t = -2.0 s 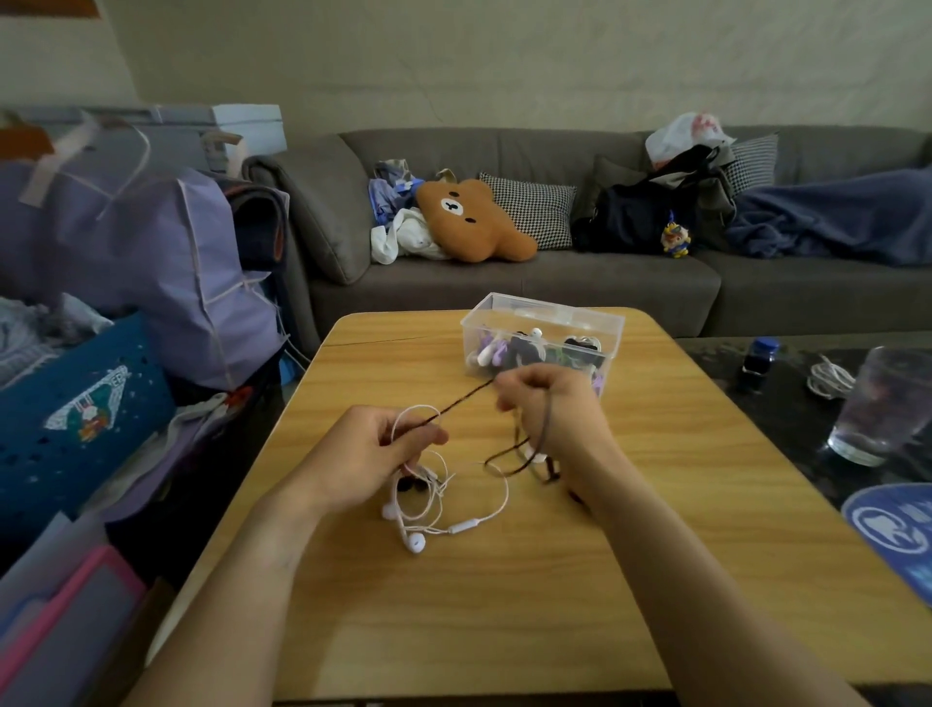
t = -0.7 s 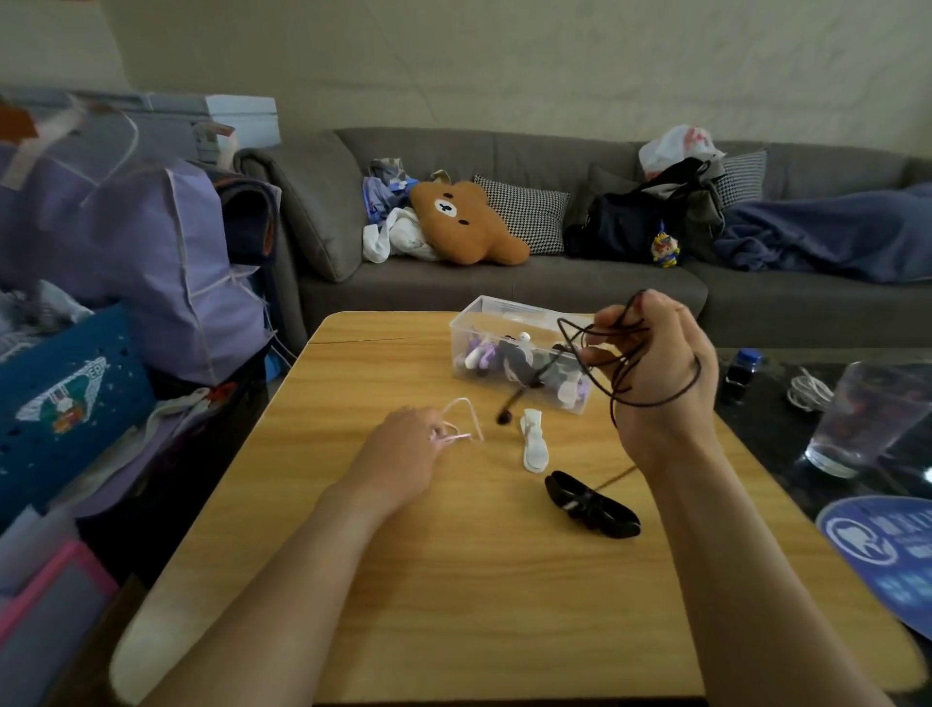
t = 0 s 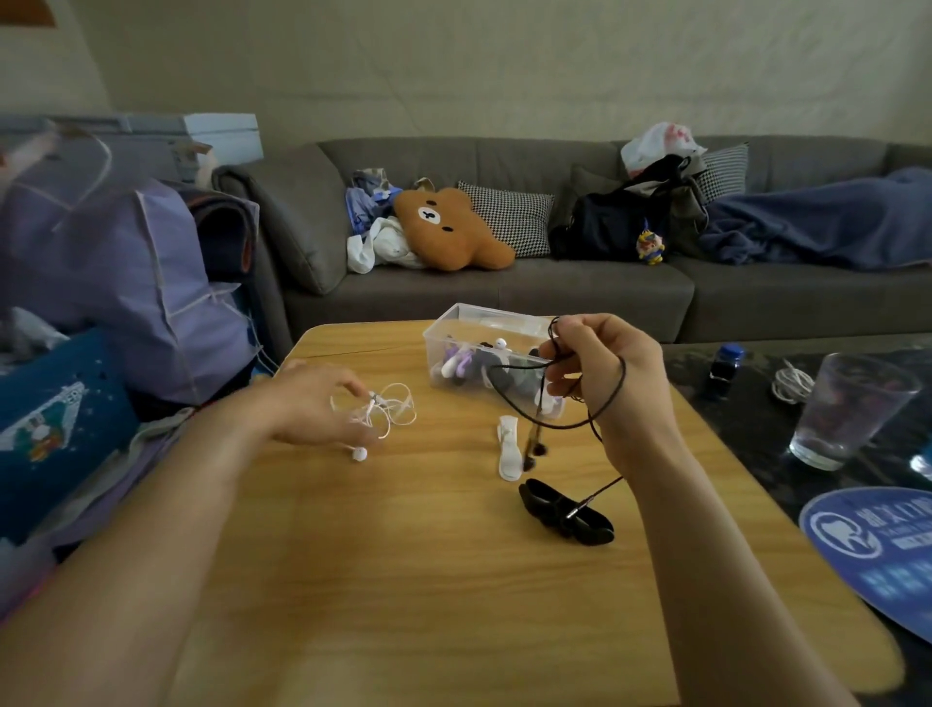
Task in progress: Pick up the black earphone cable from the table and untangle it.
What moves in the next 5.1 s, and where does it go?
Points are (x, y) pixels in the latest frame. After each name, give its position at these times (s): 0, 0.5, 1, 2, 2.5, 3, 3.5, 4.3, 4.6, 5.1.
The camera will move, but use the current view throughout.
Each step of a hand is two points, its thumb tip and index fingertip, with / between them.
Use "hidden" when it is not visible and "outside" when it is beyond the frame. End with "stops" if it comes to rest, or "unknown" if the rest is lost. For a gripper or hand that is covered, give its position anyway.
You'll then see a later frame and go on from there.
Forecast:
black earphones: (553, 382) (481, 434) (486, 421) (413, 506) (375, 516) (379, 509) (384, 505) (396, 516) (404, 513) (360, 482)
white earphones: (379, 410) (312, 424) stops
left hand: (380, 439)/(368, 400) (440, 428)/(449, 457) (257, 415)/(264, 423) (393, 457)/(406, 492) (357, 433)/(357, 483) (351, 426)/(375, 418) (383, 469)/(405, 478) (401, 498)/(407, 477) (392, 494)/(413, 491) (347, 456)/(343, 417)
right hand: (564, 321)/(550, 328) (455, 370)/(456, 376) (541, 372)/(538, 406) (536, 381)/(604, 362) (379, 442)/(386, 445) (387, 445)/(396, 471) (371, 484)/(393, 501) (399, 446)/(411, 445) (397, 440)/(418, 445) (357, 485)/(359, 506)

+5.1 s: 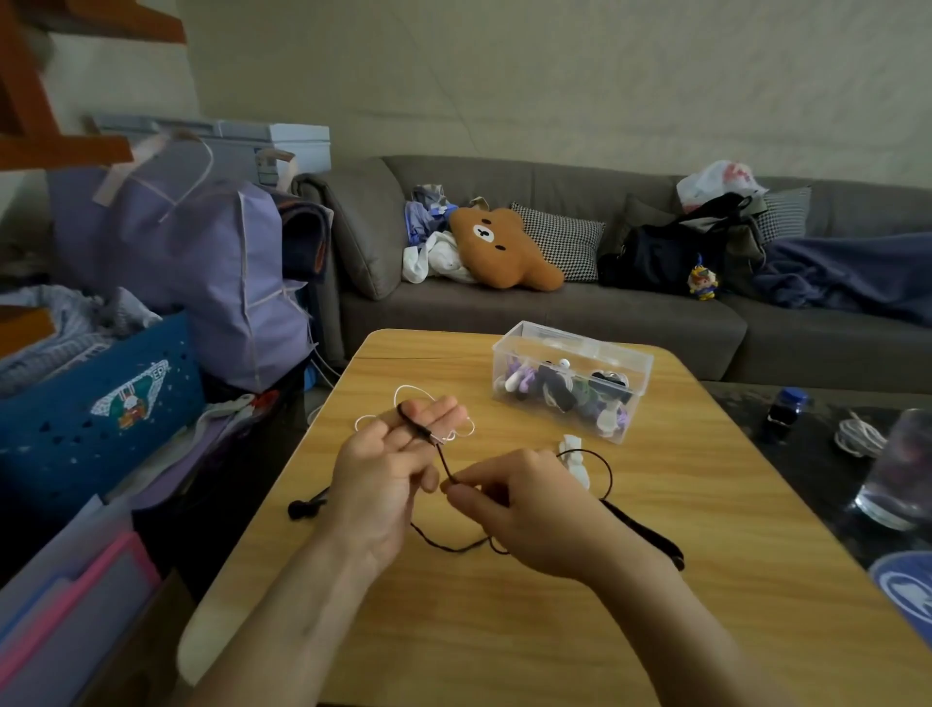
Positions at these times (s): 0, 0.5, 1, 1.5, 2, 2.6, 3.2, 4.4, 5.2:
black earphones: (447, 481) (498, 523) (466, 472) (459, 461) (485, 518) (430, 478) (492, 507) (533, 428) (476, 418)
left hand: (434, 455)/(436, 418) (483, 465)/(486, 516) (470, 442)/(492, 442) (474, 464)/(474, 471) (495, 477)/(470, 530) (408, 411)/(437, 398) (502, 477)/(508, 520) (407, 407)/(404, 457) (295, 405)/(325, 431)
right hand: (447, 483)/(445, 503) (489, 481)/(518, 479) (473, 460)/(471, 494) (478, 434)/(503, 488) (508, 413)/(516, 462) (441, 494)/(440, 531) (504, 431)/(506, 466) (558, 443)/(562, 439) (625, 392)/(627, 445)

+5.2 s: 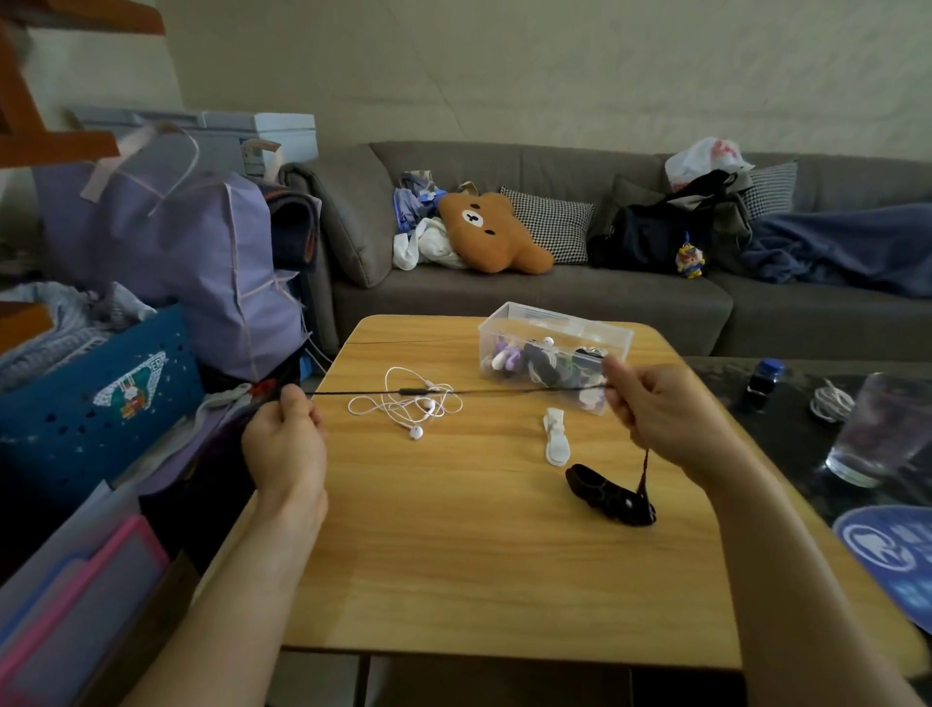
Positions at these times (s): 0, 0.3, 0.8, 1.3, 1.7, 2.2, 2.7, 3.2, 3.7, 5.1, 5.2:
black earphones: (459, 391) (449, 475) (458, 438) (431, 413) (500, 458) (459, 442) (375, 391) (448, 428) (417, 417) (441, 461) (441, 464)
left hand: (288, 384)/(318, 407) (361, 382)/(378, 419) (451, 410)/(424, 446) (435, 400)/(449, 391) (504, 429)/(498, 492) (448, 410)/(454, 446) (349, 374)/(353, 372) (453, 408)/(465, 442) (401, 386)/(426, 404) (429, 431)/(423, 473) (421, 433)/(417, 466)
right hand: (597, 362)/(599, 410) (624, 325)/(619, 323) (484, 403)/(484, 420) (449, 458)/(448, 473) (479, 466)/(512, 463) (503, 415)/(511, 433) (505, 426)/(524, 450) (492, 436)/(488, 444) (502, 422)/(510, 442) (432, 468)/(423, 459) (425, 471)/(422, 467)

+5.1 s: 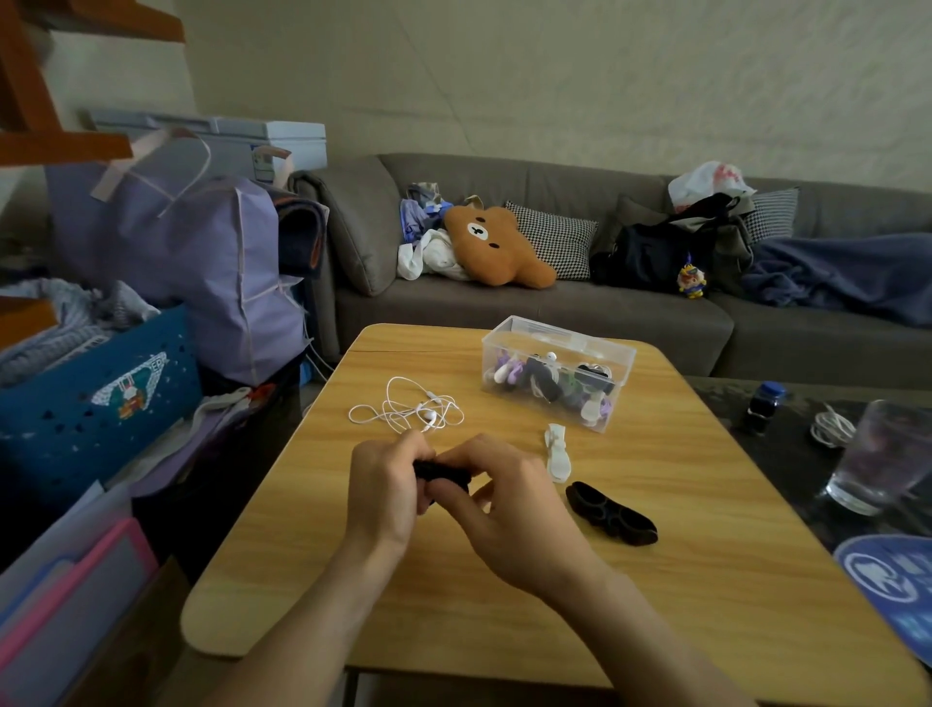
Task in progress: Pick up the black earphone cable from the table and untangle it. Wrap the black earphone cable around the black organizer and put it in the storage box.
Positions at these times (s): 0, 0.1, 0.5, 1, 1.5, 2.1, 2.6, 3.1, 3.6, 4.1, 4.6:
black earphones: (443, 474) (443, 477) (433, 468) (591, 424) (635, 414) (501, 449) (493, 444) (491, 464) (498, 457) (487, 455) (494, 439)
black cable organizer: (612, 515) (612, 515) (612, 515) (612, 515) (618, 484) (461, 422) (451, 427) (457, 447) (475, 424) (471, 434) (483, 422)
left hand: (431, 443)/(424, 485) (424, 445)/(418, 478) (440, 445)/(439, 451) (522, 449)/(543, 443) (623, 487)/(632, 474) (473, 428)/(471, 452) (474, 439)/(477, 445) (470, 452)/(466, 436) (509, 440)/(511, 424) (488, 453)/(494, 426) (500, 428)/(497, 417)
right hand: (433, 481)/(425, 472) (426, 483)/(423, 479) (432, 473)/(436, 478) (604, 412)/(588, 421) (642, 400)/(620, 413) (502, 434)/(484, 447) (496, 433)/(476, 441) (497, 454)/(479, 466) (503, 440)/(486, 455) (497, 433)/(475, 456) (516, 418)/(494, 436)

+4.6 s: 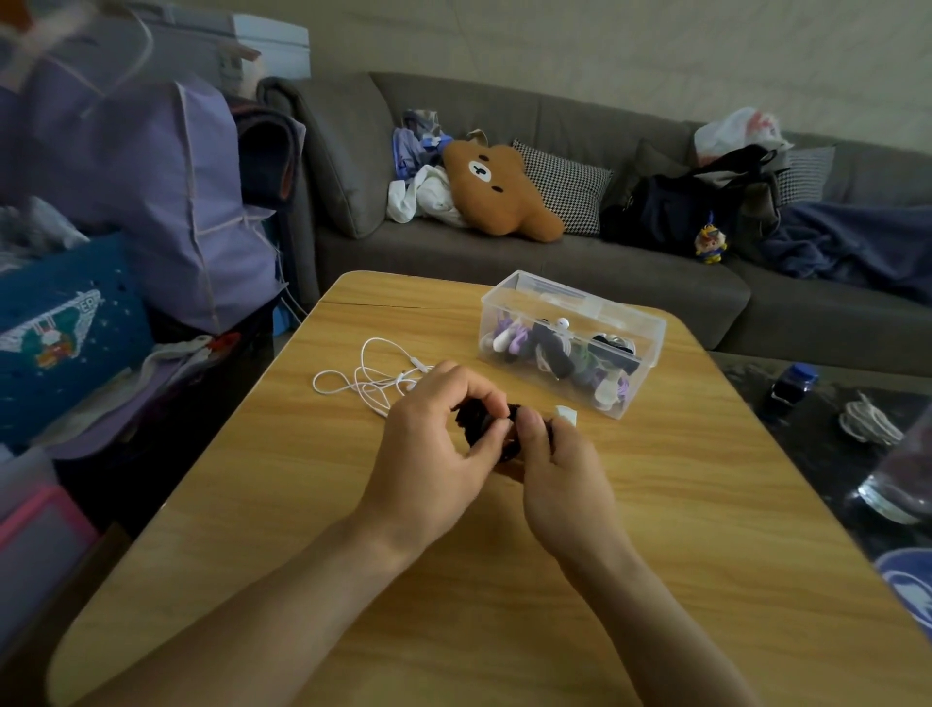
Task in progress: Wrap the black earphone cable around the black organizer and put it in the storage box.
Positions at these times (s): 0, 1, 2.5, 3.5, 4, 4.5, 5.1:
black earphones: (492, 430) (502, 429) (491, 433) (493, 443) (498, 440) (496, 414) (580, 410)
black cable organizer: (484, 423) (503, 421) (486, 421) (498, 437) (506, 438) (508, 411) (568, 419)
left hand: (502, 418)/(500, 406) (481, 419)/(513, 402) (457, 454)/(490, 397) (480, 420)/(488, 454) (503, 416)/(504, 448) (490, 383)/(510, 407) (565, 424)/(563, 364)
right hand: (522, 403)/(492, 423) (505, 416)/(501, 413) (485, 451)/(492, 447) (505, 431)/(497, 422) (518, 444)/(507, 403) (516, 400)/(509, 399) (588, 377)/(571, 382)

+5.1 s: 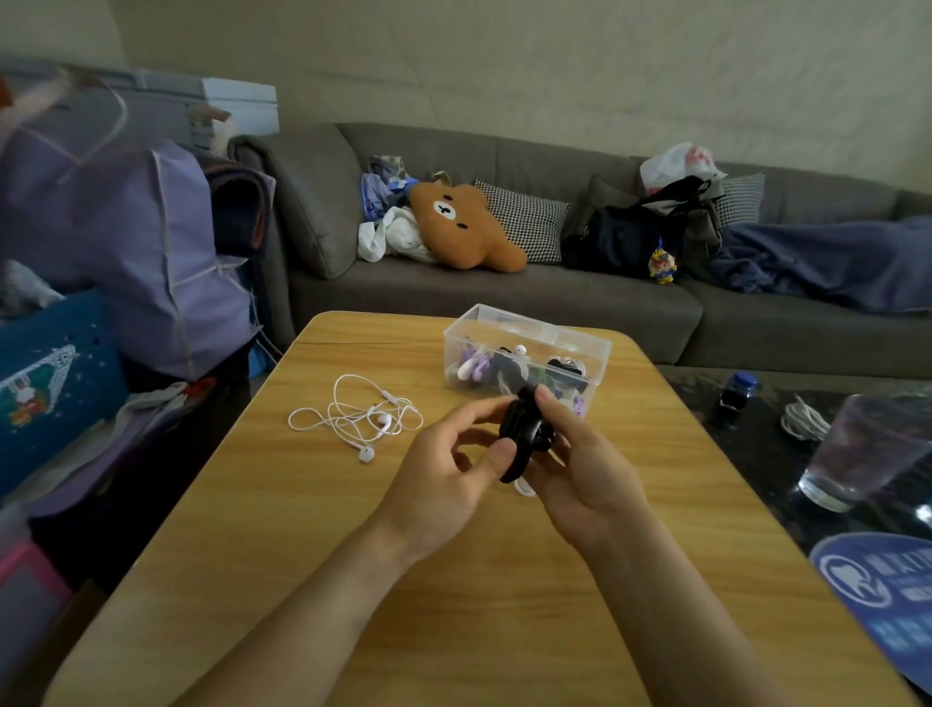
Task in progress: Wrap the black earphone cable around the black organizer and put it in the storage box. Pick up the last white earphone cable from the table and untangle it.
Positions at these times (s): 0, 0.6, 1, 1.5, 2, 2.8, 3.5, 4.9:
black earphones: (530, 429) (552, 306) (540, 352) stops
white earphones: (358, 417) (358, 417) (358, 417) (397, 426) (424, 478) (441, 442) (472, 470) (463, 451)
black cable organizer: (520, 437) (556, 313) (534, 351) stops
left hand: (515, 441)/(511, 388) (467, 408)/(471, 379) (421, 389)/(430, 379) (376, 439)/(379, 443) (411, 461)/(406, 456) (389, 388)/(401, 398) (456, 419)/(463, 408) (317, 360)/(321, 382)
right hand: (533, 398)/(522, 404) (553, 264)/(567, 273) (534, 318)/(557, 335) (418, 445)/(402, 378) (445, 458)/(449, 466) (474, 428)/(476, 431) (437, 450)/(438, 437) (579, 375)/(566, 387)

